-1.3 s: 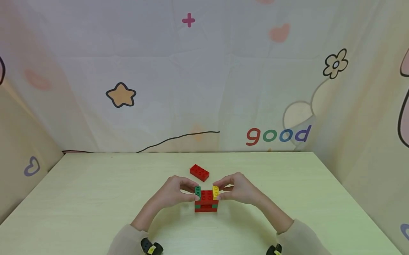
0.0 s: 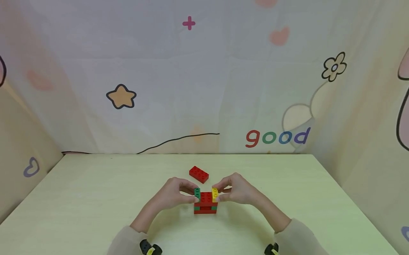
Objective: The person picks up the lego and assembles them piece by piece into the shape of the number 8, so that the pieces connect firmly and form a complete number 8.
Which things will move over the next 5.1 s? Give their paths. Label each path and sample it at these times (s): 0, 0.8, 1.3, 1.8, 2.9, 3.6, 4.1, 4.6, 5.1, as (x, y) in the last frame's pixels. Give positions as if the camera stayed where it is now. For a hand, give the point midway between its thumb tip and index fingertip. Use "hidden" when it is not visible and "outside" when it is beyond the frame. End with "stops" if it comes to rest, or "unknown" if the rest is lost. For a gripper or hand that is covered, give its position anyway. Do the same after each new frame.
red 2x4 lego brick: (199, 174) (199, 174) (199, 174) (199, 175) (201, 176) (208, 176) (211, 176) (209, 184) (207, 188)
right hand: (215, 190) (216, 187) (212, 174) (205, 171) (208, 175) (215, 174) (219, 173) (217, 179) (215, 182)

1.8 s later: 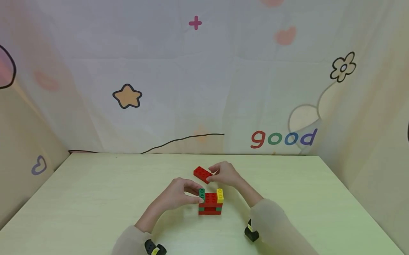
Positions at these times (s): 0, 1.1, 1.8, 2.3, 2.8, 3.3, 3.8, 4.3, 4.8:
red 2x4 lego brick: (203, 175) (206, 176) (213, 177) (216, 177) (214, 185) (212, 189) stops
right hand: (210, 171) (212, 175) (220, 175) (224, 174) (222, 180) (220, 183) stops

